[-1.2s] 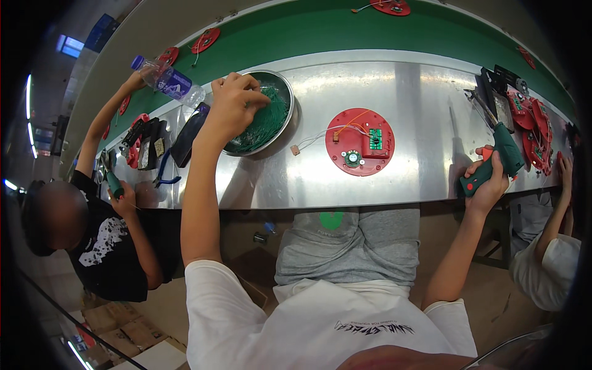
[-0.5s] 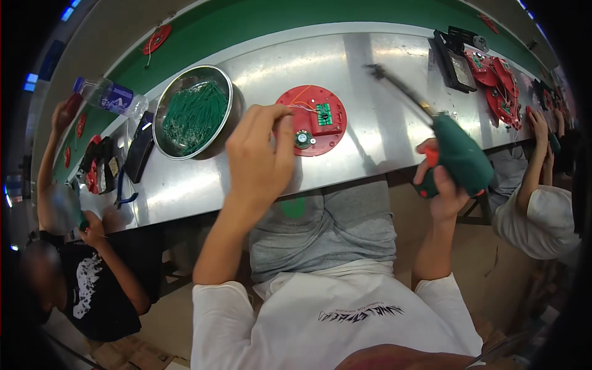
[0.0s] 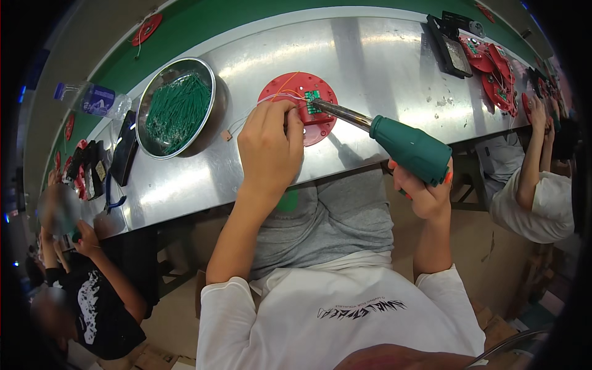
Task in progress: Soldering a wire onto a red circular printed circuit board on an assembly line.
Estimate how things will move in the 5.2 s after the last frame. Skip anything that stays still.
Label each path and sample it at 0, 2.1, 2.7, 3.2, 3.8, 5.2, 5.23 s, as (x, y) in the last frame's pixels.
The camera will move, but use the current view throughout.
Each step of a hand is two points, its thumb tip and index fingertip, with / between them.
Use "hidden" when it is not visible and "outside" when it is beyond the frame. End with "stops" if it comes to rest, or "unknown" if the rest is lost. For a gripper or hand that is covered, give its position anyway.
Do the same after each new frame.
green soldering gun: (407, 148) (438, 144) (435, 148) (422, 152) (418, 145) (466, 105) (465, 104)
left hand: (295, 114)/(293, 111) (295, 113)/(294, 110) (292, 115)/(293, 105) (294, 115)/(297, 104) (298, 117)/(301, 108) (298, 127)/(295, 79) (296, 127)/(295, 81)
right hand: (399, 172)/(394, 152) (421, 163)/(415, 144) (419, 167)/(415, 135) (401, 175)/(400, 155) (405, 171)/(399, 153) (454, 106)/(443, 96) (454, 107)/(443, 97)

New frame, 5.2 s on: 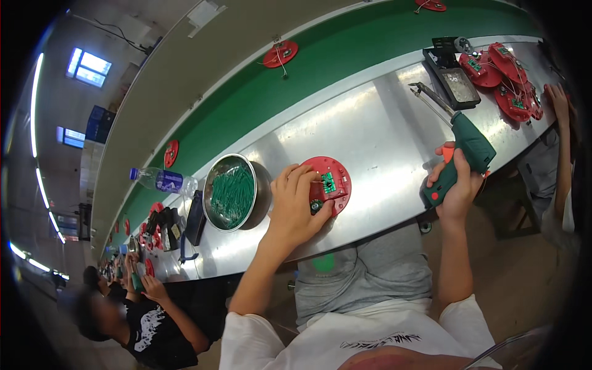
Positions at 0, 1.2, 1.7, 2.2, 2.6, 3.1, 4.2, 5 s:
green soldering gun: (471, 142) (472, 147) (471, 137) (465, 129) (462, 126) (463, 128) (463, 168) (430, 232)
red circular circuit board: (323, 187) (279, 69) stops
red circular circuit board: (280, 54) (335, 85) (317, 194) stops
short green wire: hidden hidden hidden (237, 169) (217, 168) (221, 177) (302, 198) (321, 195)
left hand: (323, 203)/(313, 168) (315, 66)/(310, 71) (286, 181)/(287, 174) (236, 175)/(235, 170) (215, 173)/(215, 168) (213, 177)/(218, 173) (294, 206)/(294, 200) (314, 204)/(312, 201)
right hand: (459, 151)/(449, 142) (458, 151)/(451, 146) (459, 140)/(449, 138) (453, 133)/(444, 137) (450, 131)/(441, 136) (451, 134)/(442, 133) (447, 184)/(439, 155) (408, 252)/(414, 218)

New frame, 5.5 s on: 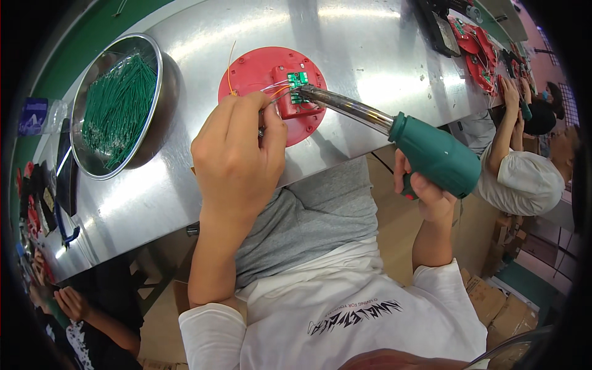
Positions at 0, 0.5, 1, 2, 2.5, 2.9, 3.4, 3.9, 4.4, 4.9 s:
green soldering gun: (433, 154) (466, 143) (450, 112) (403, 149) (409, 136) (453, 121) (463, 72) (457, 69) (462, 86) (473, 98)
red circular circuit board: (273, 97) (273, 97) (273, 97) (273, 97) (273, 97) (273, 97) (273, 97) (273, 97) (266, 93) outside
short green wire: (283, 95) (275, 93) (276, 91) (281, 86) (280, 84) (282, 81) hidden hidden hidden hidden
left hand: (267, 108)/(267, 101) (265, 108)/(263, 104) (268, 111)/(265, 105) (269, 100)/(275, 87) (265, 105)/(275, 86) (270, 106)/(278, 90) (274, 113)/(282, 93) (274, 108)/(273, 91) (274, 115)/(278, 60) outside
right hand: (412, 178)/(399, 142) (452, 168)/(434, 119) (445, 127)/(425, 96) (391, 170)/(384, 153) (390, 163)/(388, 150) (436, 139)/(429, 116) (458, 82)/(436, 72) (450, 70)/(428, 60) (453, 88)/(439, 77) (464, 100)/(446, 84)

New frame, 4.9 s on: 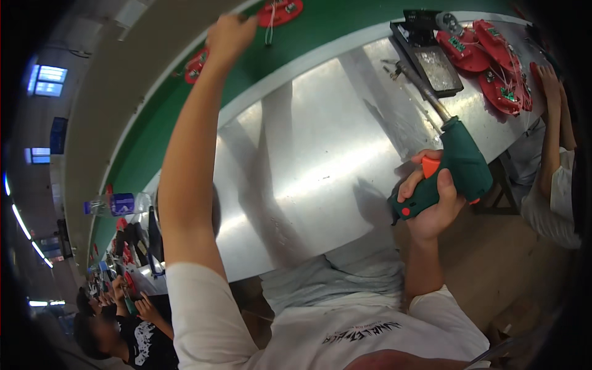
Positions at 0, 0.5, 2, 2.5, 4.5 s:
green soldering gun: (464, 159) (471, 161) (451, 105) (462, 125) (447, 132)
left hand: (250, 24)/(241, 24) outside/(263, 5) unknown
right hand: (448, 169)/(430, 152) (456, 174)/(432, 153) (447, 118)/(426, 110) (453, 136)/(431, 127) (436, 147)/(417, 133)

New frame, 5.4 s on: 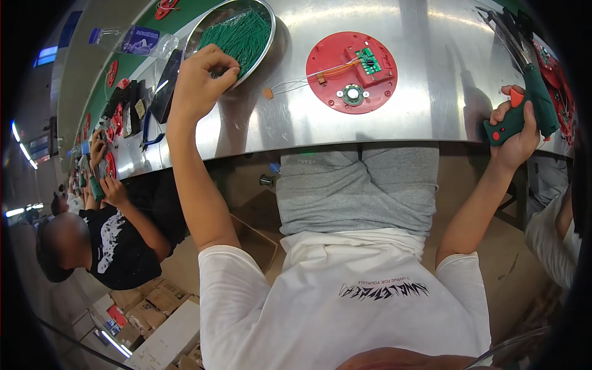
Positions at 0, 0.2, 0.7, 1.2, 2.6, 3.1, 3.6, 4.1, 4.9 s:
green soldering gun: (539, 99) (538, 100) (524, 119) (476, 137) (505, 119) (482, 132) (480, 118) (528, 98) (531, 98)
red circular circuit board: (352, 72) (352, 72) (352, 72) (352, 72) (352, 72) (352, 72) (352, 72) (352, 72) (397, 38)
short green wire: (238, 70) (214, 61) (345, 75) (353, 69) (356, 65) (357, 62) (358, 63) (359, 64) hidden
left hand: (233, 70)/(234, 65) (206, 63)/(204, 56) (329, 82)/(330, 76) (348, 77)/(346, 72) (349, 76)/(347, 69) (349, 80)/(351, 65) (349, 81)/(352, 65) (350, 82)/(353, 67) (390, 56)/(401, 30)
right hand: (528, 104)/(513, 84) (527, 104)/(512, 85) (506, 133)/(496, 96) (449, 156)/(455, 139) (483, 137)/(474, 110) (461, 148)/(460, 123) (461, 143)/(456, 124) (515, 110)/(499, 78) (526, 99)/(508, 86)

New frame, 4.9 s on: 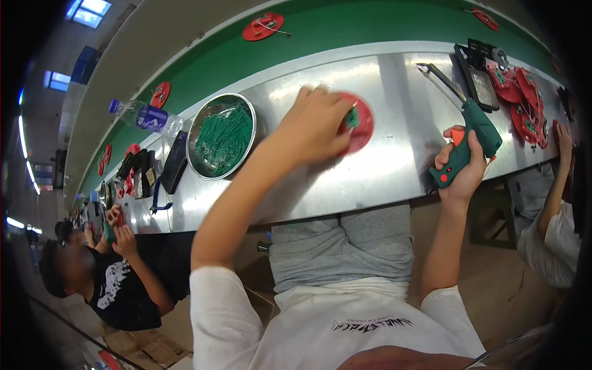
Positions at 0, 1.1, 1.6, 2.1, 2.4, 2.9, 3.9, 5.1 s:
green soldering gun: (480, 129) (480, 124) (476, 122) (476, 122) (474, 121) (463, 120) (452, 147) (414, 145)
red circular circuit board: (344, 123) (359, 11) stops
red circular circuit board: (264, 27) (308, 68) (296, 155) stops
short green wire: hidden hidden hidden hidden (221, 113) (207, 106) (257, 143) (301, 145)
left hand: (346, 134)/(354, 108) (295, 53)/(290, 50) (245, 154)/(244, 146) (232, 127)/(227, 125) (217, 119)/(216, 117) (205, 111)/(207, 106) (246, 150)/(243, 144) (299, 157)/(295, 152)
right hand: (475, 133)/(456, 127) (469, 127)/(455, 124) (465, 125)/(451, 123) (464, 125)/(451, 123) (463, 125)/(449, 123) (452, 131)/(441, 123) (433, 166)/(425, 131) (403, 169)/(393, 156)

